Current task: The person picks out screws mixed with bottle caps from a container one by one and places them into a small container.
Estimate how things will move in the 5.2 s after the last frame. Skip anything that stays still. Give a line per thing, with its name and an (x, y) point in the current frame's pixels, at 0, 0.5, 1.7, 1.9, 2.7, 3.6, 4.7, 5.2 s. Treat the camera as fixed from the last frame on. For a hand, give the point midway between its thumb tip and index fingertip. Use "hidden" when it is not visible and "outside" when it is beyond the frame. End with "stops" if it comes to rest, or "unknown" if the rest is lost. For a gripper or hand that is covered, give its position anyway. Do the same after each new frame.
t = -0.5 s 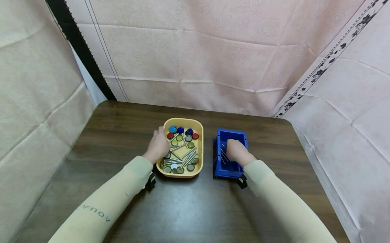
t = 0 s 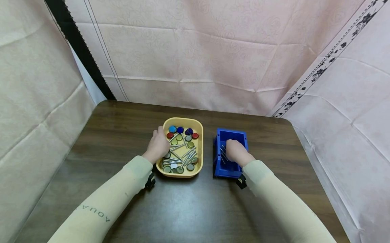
right hand: (226, 150) (226, 151) (217, 129) (204, 122) (182, 134) stops

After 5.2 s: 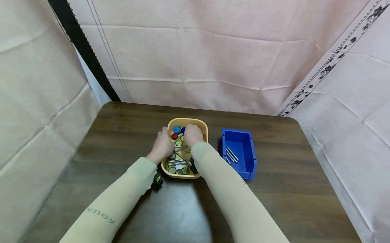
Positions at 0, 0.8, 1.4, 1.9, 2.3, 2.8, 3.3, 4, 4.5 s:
long silver screw: hidden hidden (187, 130) (191, 130) (200, 131) (221, 131) (233, 135) (233, 144) (232, 149)
right hand: (186, 135) (189, 135) (190, 135) (191, 133) (198, 131) (219, 129) (233, 136) (236, 146) (234, 148)

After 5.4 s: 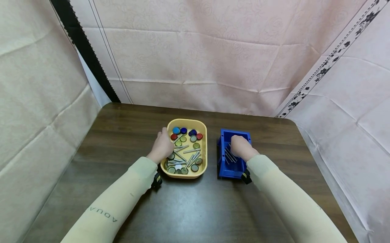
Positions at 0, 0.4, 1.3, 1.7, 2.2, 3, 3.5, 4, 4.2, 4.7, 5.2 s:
right hand: (231, 147) (231, 146) (218, 132) (197, 135) (187, 145) (185, 148) (185, 147) (185, 148) (185, 148) stops

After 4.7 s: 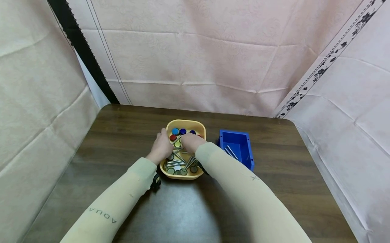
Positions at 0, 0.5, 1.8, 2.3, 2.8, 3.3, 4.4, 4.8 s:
long silver screw: hidden hidden (187, 136) (190, 133) (200, 130) (215, 127) (229, 137) (230, 141)
right hand: (187, 150) (185, 151) (187, 138) (190, 134) (199, 131) (214, 129) (232, 138) (232, 142)

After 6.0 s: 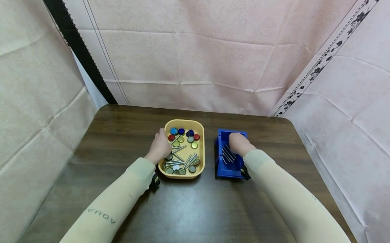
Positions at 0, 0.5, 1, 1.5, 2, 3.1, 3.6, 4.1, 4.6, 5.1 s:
long silver screw: (180, 149) (180, 149) (180, 149) (180, 149) (180, 149) (178, 150) (181, 146) (185, 142) (190, 136) (199, 133)
right hand: (230, 145) (228, 142) (220, 134) (192, 135) (181, 147) (179, 150) (183, 148) (186, 144) (191, 139) (199, 135)

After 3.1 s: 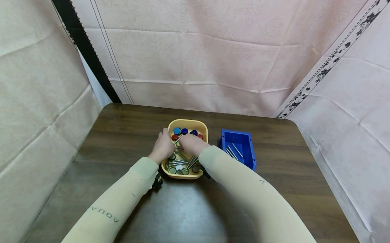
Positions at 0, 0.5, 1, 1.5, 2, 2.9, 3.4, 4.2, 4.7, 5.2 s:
long silver screw: (182, 150) (185, 146) (189, 142) (194, 136) (203, 133) (227, 134) (233, 141) (233, 148) (233, 149) hidden
right hand: (182, 150) (186, 148) (190, 144) (195, 139) (203, 135) (229, 136) (235, 145) (235, 150) stops

